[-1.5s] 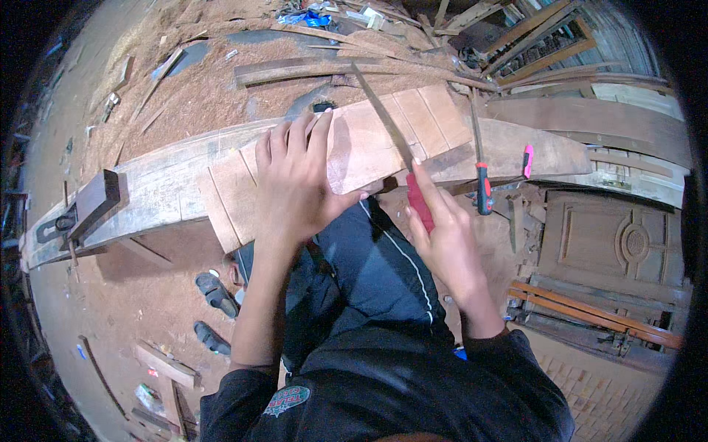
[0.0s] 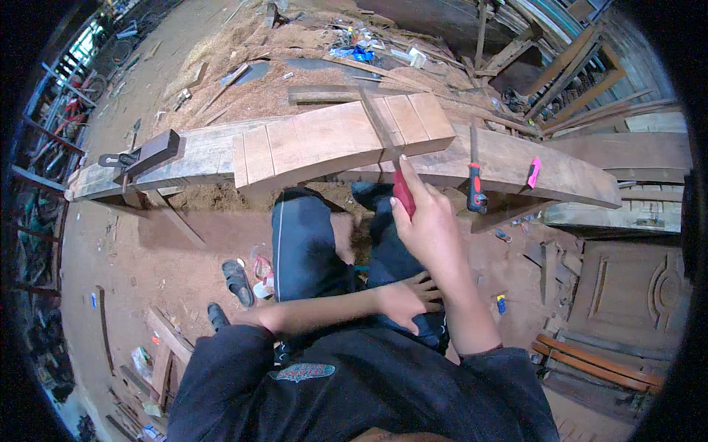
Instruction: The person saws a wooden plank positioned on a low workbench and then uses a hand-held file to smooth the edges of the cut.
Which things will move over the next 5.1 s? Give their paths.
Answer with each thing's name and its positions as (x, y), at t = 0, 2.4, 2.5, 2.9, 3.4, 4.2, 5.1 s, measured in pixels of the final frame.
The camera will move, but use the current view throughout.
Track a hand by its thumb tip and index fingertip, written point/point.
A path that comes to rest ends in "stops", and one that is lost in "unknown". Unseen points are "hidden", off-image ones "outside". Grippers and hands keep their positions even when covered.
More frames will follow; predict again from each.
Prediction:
hand saw with red cloth-wrapped handle: (389, 146) (397, 156) (393, 139) (390, 147) (376, 119) (381, 128) (394, 153)
right hand: (399, 201)/(407, 158) (410, 202)/(411, 166) (400, 182)/(400, 145) (402, 199)/(405, 156) (389, 173)/(393, 133) (390, 180)/(397, 139) (402, 213)/(411, 166)

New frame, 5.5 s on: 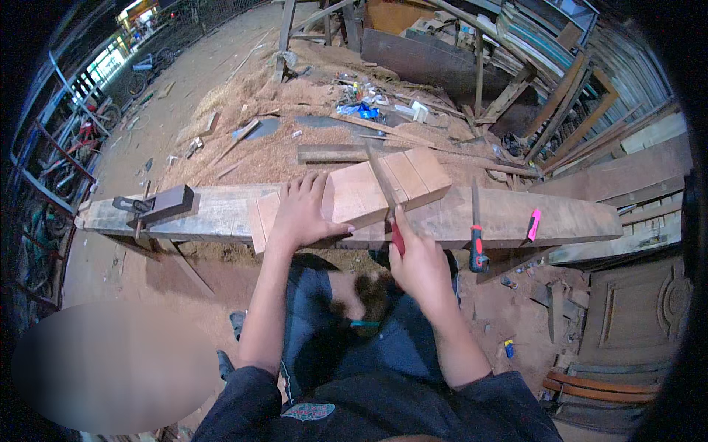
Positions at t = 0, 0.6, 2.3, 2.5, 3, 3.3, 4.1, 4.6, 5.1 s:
hand saw with red cloth-wrapped handle: (388, 196) (392, 211) (385, 184) (402, 226) (388, 197) (418, 253) (355, 283) (343, 269) (269, 206)
left hand: (350, 231)/(321, 171) (349, 235)/(321, 175) (354, 233)/(327, 173) (355, 234)/(326, 174) (352, 230)/(323, 172) (353, 232)/(327, 173) (373, 321)/(378, 311) (356, 303)/(364, 290) (279, 232)/(276, 222)
right hand: (397, 250)/(404, 210) (395, 268)/(404, 227) (396, 229)/(399, 192) (415, 286)/(418, 240) (401, 247)/(402, 205) (423, 310)/(431, 267) (368, 345)/(377, 303) (456, 301)/(477, 272) (468, 247)/(488, 234)

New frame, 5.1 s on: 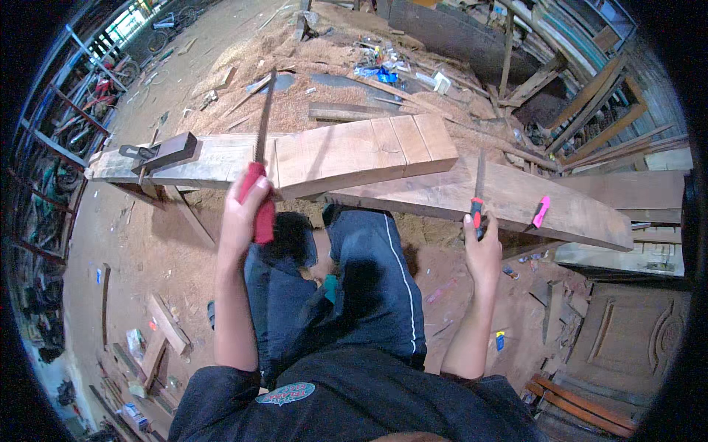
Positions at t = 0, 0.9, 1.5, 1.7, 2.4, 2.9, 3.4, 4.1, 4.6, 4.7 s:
hand saw with red cloth-wrapped handle: (260, 152) (261, 120) (309, 109) stops
metal file with red and black handle: (478, 198) (494, 197) (417, 187) (398, 190) (393, 177) (393, 186) (387, 168) (392, 195) (388, 171) (393, 193)
left hand: (266, 179)/(267, 170) (264, 148)/(265, 136) (300, 132)/(301, 132) (303, 128)/(302, 131) (299, 129)/(302, 129) (298, 128)/(302, 130) (297, 129)/(301, 132) (297, 131)/(299, 127) (299, 132)/(301, 128) (302, 135)/(303, 131)
right hand: (466, 221)/(490, 212) (486, 226)/(496, 215) (421, 223)/(419, 218) (407, 220)/(410, 209) (400, 211)/(406, 183) (396, 225)/(403, 196) (392, 202)/(395, 176) (395, 234)/(400, 204) (391, 205)/(396, 177) (396, 228)/(400, 200)

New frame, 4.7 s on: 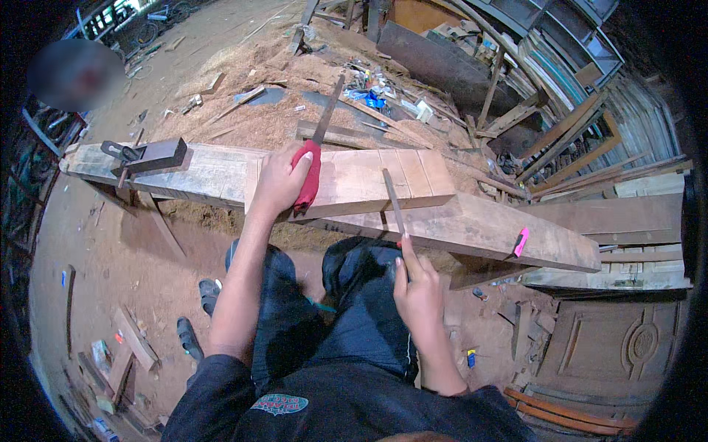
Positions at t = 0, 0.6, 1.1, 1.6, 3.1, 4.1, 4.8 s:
metal file with red and black handle: (400, 224) (399, 223) (394, 200) (393, 195) (395, 193) (399, 225) (397, 226)
right hand: (399, 257)/(404, 231) (399, 265)/(404, 235) (395, 232)/(401, 205) (394, 223)/(399, 199) (399, 219)/(402, 199) (399, 263)/(404, 231) (397, 264)/(403, 230)

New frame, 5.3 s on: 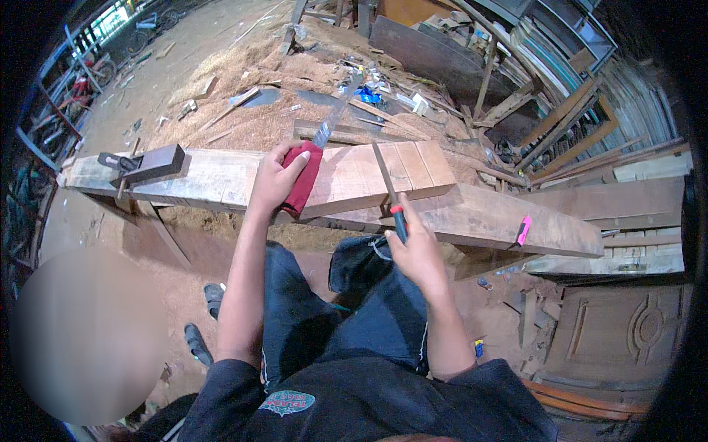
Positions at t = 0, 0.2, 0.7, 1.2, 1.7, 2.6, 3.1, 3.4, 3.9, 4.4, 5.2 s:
metal file with red and black handle: (393, 196) (404, 205) (386, 202) (389, 218) (376, 203) (375, 204) (385, 187) (394, 203) (399, 212) (395, 213) (406, 213)
right hand: (389, 231)/(405, 194) (409, 238)/(418, 219) (390, 235)/(393, 202) (393, 262)/(397, 224) (377, 246)/(386, 210) (381, 241)/(384, 212) (389, 218)/(393, 192) (400, 236)/(402, 211) (402, 244)/(406, 217) (395, 248)/(401, 222) (410, 245)/(418, 221)

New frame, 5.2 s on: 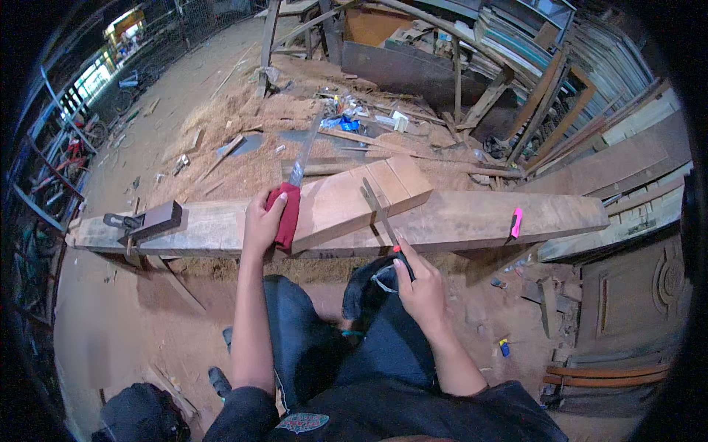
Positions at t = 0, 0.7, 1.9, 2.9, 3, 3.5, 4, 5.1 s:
hand saw with red cloth-wrapped handle: (295, 178) (294, 175) (299, 174) (300, 181) (301, 182) (294, 179) (293, 210) (338, 271)
metal file with red and black handle: (389, 231) (383, 244) (390, 241) (375, 207) (378, 213) (380, 226) (454, 232) (447, 220)
left hand: (284, 195)/(284, 189) (283, 193)/(282, 186) (290, 194)/(287, 184) (290, 208)/(287, 194) (290, 208)/(287, 195) (282, 198)/(279, 188) (288, 234)/(292, 228) (319, 291)/(336, 285)
right hand: (398, 261)/(402, 236) (394, 271)/(398, 253) (404, 265)/(405, 250) (387, 234)/(387, 211) (388, 239)/(388, 215) (391, 250)/(391, 229) (449, 245)/(457, 236) (427, 251)/(439, 236)

